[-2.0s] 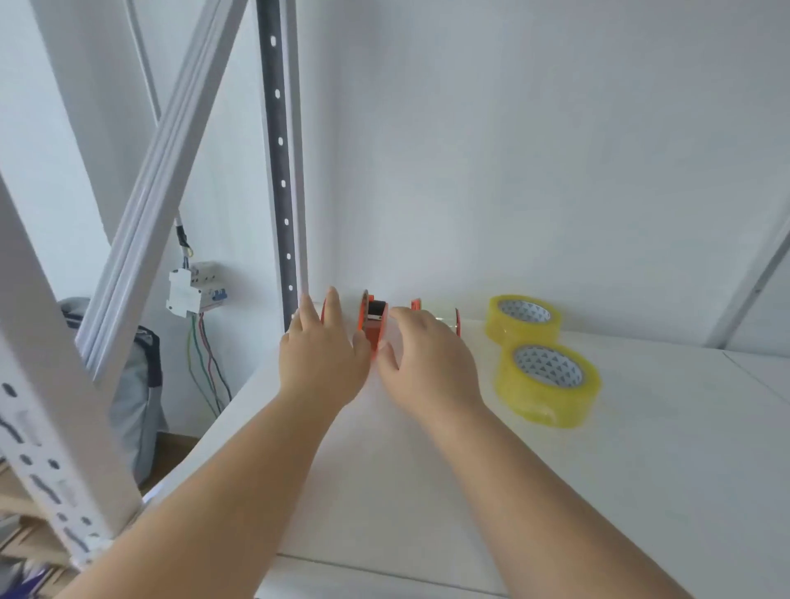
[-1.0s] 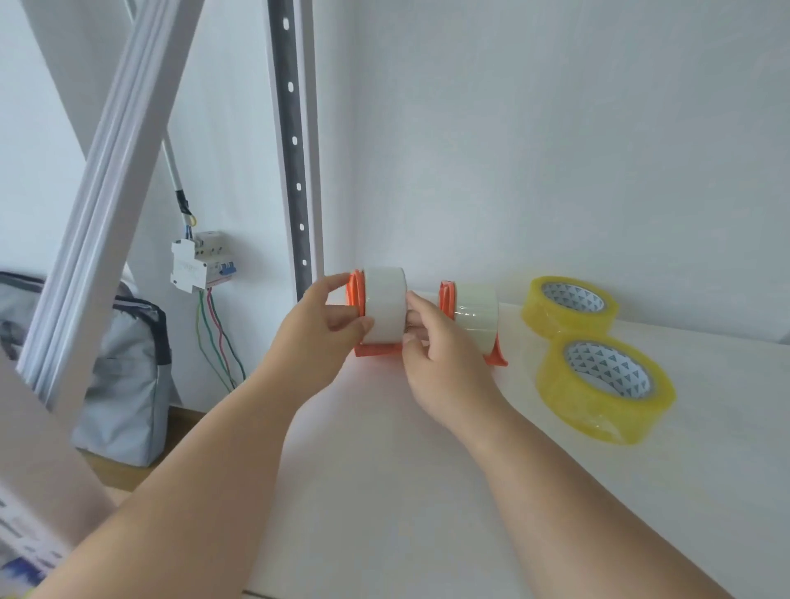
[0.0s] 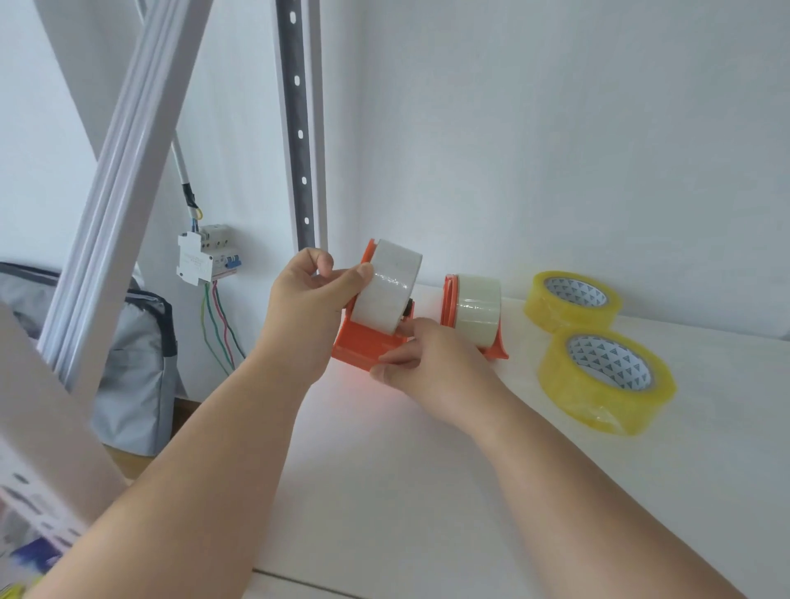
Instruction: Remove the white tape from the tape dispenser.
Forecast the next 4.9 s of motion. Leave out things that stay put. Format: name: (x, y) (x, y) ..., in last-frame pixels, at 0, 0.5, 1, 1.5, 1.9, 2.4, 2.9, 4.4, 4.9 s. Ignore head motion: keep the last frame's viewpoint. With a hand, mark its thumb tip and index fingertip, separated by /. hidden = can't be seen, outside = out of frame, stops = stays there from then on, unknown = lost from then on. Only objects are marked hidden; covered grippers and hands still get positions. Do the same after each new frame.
orange tape dispenser: (364, 333) (380, 322) (354, 311) (377, 335) (418, 369) (423, 370) (449, 389) (632, 470) (587, 463)
white tape roll: (386, 287) (416, 273) (362, 224) (395, 242) (467, 289) (483, 302) (574, 322) outside outside
left hand: (366, 270)/(330, 274) (391, 234)/(345, 254) (343, 176)/(308, 195) (376, 181)/(351, 196) (419, 217)/(378, 249) (408, 234)/(369, 269) (419, 260)/(389, 283) (583, 306)/(556, 339) (516, 294)/(494, 334)
right hand: (369, 364)/(382, 330) (385, 369)/(376, 362) (362, 402)/(359, 398) (409, 313)/(422, 292) (437, 281)/(487, 220) (461, 270)/(485, 223) (522, 265)/(533, 217) (704, 436)/(731, 350) (620, 516)/(633, 375)

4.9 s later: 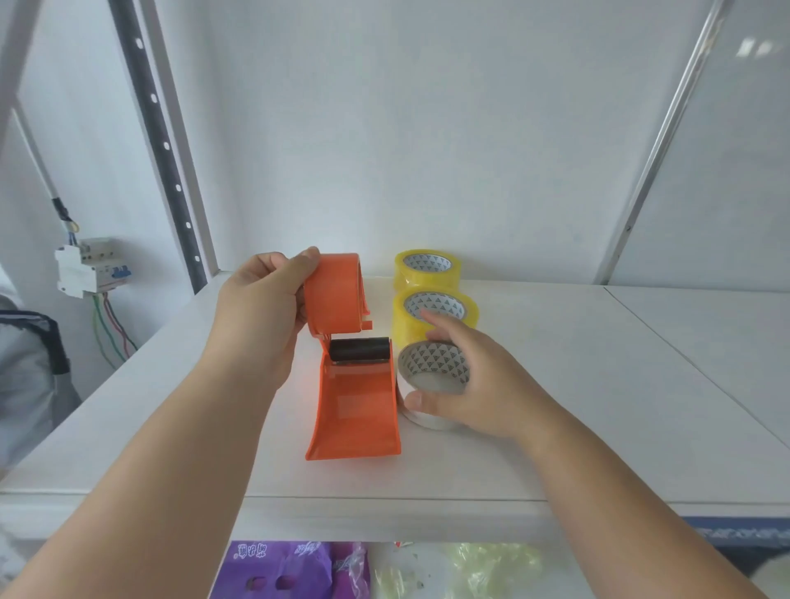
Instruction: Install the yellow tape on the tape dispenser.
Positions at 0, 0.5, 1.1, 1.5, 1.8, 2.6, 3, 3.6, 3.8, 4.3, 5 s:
orange tape dispenser: (352, 356) (344, 355) (345, 357) (344, 358) (344, 357) (343, 358) (337, 361) (333, 376) (333, 379) (332, 386) (331, 397)
white tape roll: (434, 384) (415, 383) stops
yellow tape roll: (432, 317) (432, 317) (406, 321) (420, 299) (439, 269) (377, 265) (370, 286) (348, 300) (344, 303) (338, 311) (339, 319)
left hand: (312, 250)/(287, 278) (309, 246)/(286, 273) (320, 253)/(346, 270) (319, 258)/(343, 270) (319, 259)/(342, 268) (316, 255)/(335, 277) (310, 256)/(336, 269) (324, 239)/(351, 276) (329, 246)/(353, 274) (326, 261)/(359, 286) (288, 256)/(313, 248)
right hand: (404, 400)/(417, 305) (426, 321)/(423, 297) (384, 311)/(403, 311) (417, 289)/(414, 264) (441, 239)/(453, 218) (399, 294)/(395, 235) (397, 346)/(378, 291) (357, 371)/(357, 328) (344, 379)/(338, 331) (337, 321)/(366, 253) (379, 291)/(370, 275)

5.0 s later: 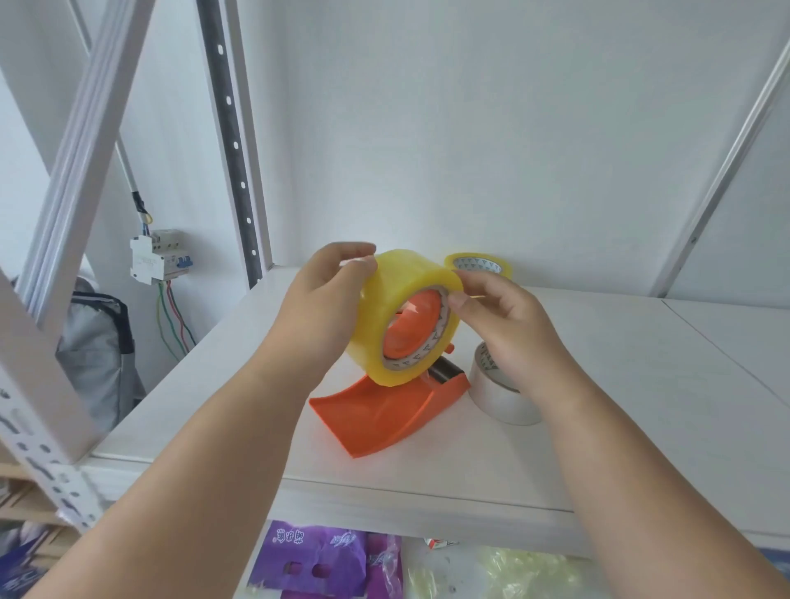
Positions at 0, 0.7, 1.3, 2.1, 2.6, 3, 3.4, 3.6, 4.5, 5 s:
orange tape dispenser: (397, 393) (404, 407) (405, 395) (410, 399) (414, 404) (413, 402) (412, 402) (410, 402) (404, 411) (412, 406)
yellow tape roll: (405, 317) (363, 372) (351, 367) (360, 359) (371, 371) (361, 369) (357, 370) (360, 368) (366, 370) (367, 370)
left hand: (363, 254)/(387, 247) (404, 279)/(393, 305) (352, 297)/(376, 310) (323, 301)/(356, 306) (449, 333)/(424, 293) (427, 344)/(397, 309) (414, 333)/(388, 305) (415, 332)/(388, 304) (423, 339)/(396, 301) (429, 346)/(411, 305)
right hand: (446, 292)/(439, 276) (397, 351)/(404, 330) (445, 353)/(439, 355) (449, 370)/(437, 362) (447, 373)/(437, 363) (440, 373)/(430, 358) (423, 373)/(421, 361) (424, 383)/(420, 361) (428, 374)/(435, 377) (445, 370)/(444, 377)

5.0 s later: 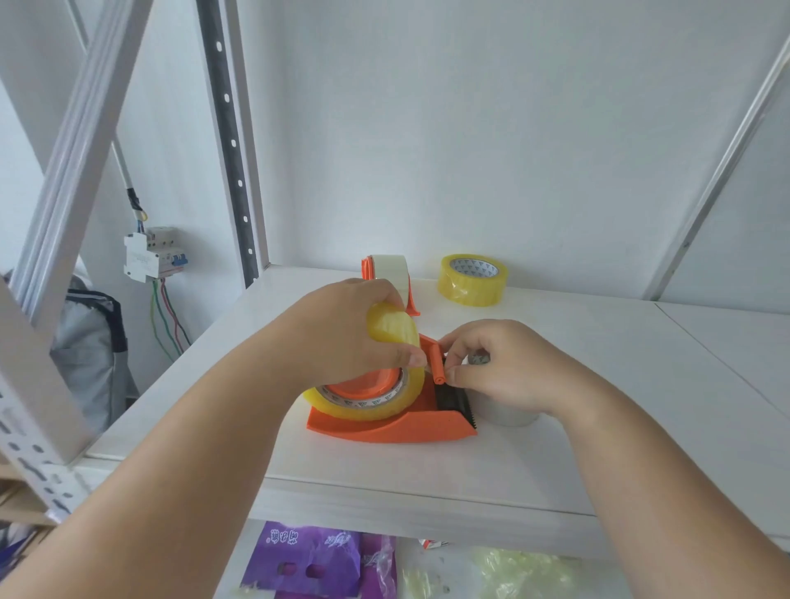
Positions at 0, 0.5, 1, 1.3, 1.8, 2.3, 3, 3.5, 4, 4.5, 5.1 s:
orange tape dispenser: (410, 408) (418, 403) (424, 372) (433, 370) (419, 397) (422, 394) (425, 394) (417, 396) stops
yellow tape roll: (365, 371) (360, 366) (371, 344) (377, 347) (365, 364) (367, 362) (369, 366) (358, 364) (368, 372) (363, 372) (359, 367)
left hand: (428, 348)/(410, 306) (417, 344)/(405, 310) (402, 326)/(395, 293) (403, 335)/(391, 307) (416, 334)/(388, 328) (414, 330)/(382, 321) (404, 333)/(378, 331) (405, 300)/(375, 313) (416, 336)/(388, 302) (410, 340)/(389, 313) (400, 335)/(363, 327)
right hand: (442, 372)/(442, 378) (465, 356)/(464, 362) (476, 326)/(481, 335) (486, 319)/(490, 328) (478, 352)/(477, 356) (447, 342)/(449, 348) (456, 333)/(461, 339) (450, 344)/(444, 341) (441, 331)/(438, 340) (449, 336)/(445, 342) (433, 327)/(440, 330)

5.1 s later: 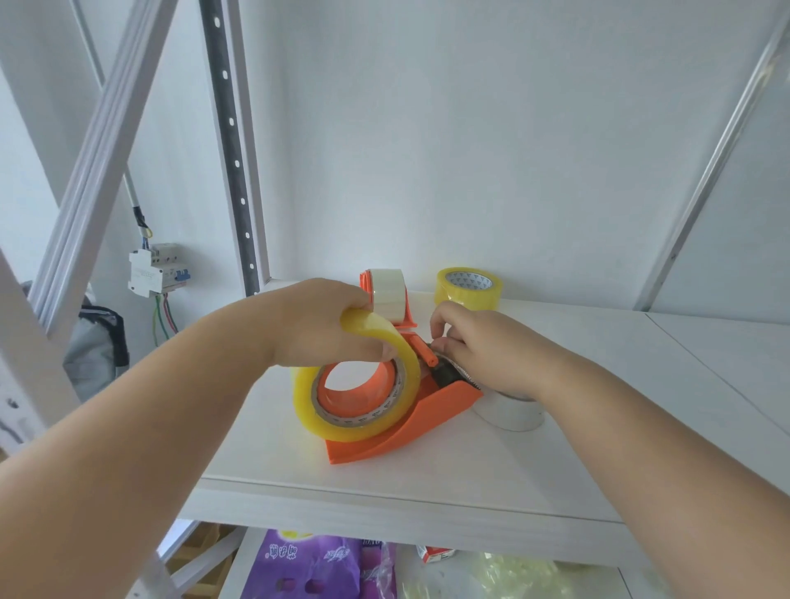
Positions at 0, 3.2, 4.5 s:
left hand: (397, 345)/(361, 338) (419, 374)/(401, 338) (409, 352)/(422, 324)
right hand: (429, 337)/(436, 341) (469, 329)/(433, 302) (456, 339)/(492, 377)

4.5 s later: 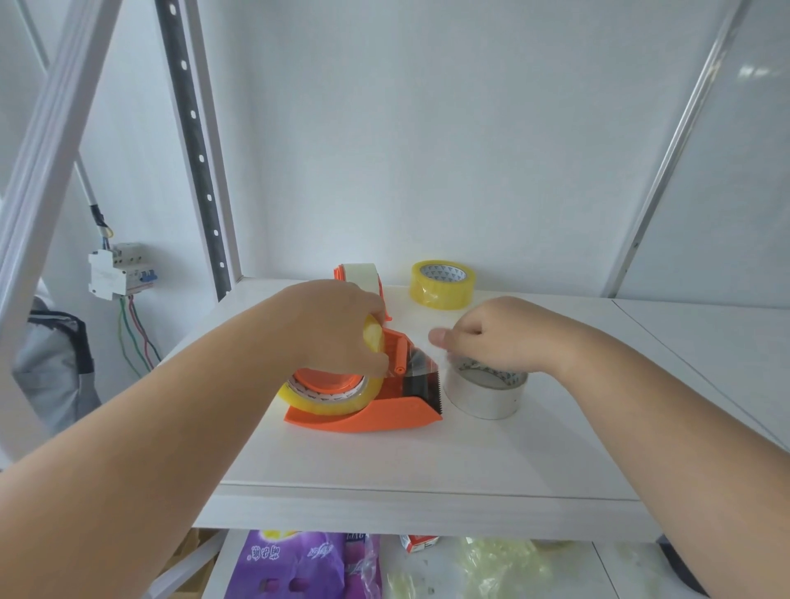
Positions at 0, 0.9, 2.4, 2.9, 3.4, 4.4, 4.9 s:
orange tape dispenser: (383, 393) (379, 389) hidden hidden (381, 370) (354, 340) (374, 259)
yellow tape roll: (332, 374) (323, 370) hidden hidden (332, 361) (298, 317) (311, 267)
left hand: (381, 345)/(394, 316) (370, 345)/(372, 319) unknown
right hand: (428, 330)/(465, 366) (397, 313)/(416, 341) (464, 290)/(490, 307) (462, 274)/(487, 293) (466, 272)/(495, 290) (488, 284)/(506, 306) (481, 247)/(487, 270)

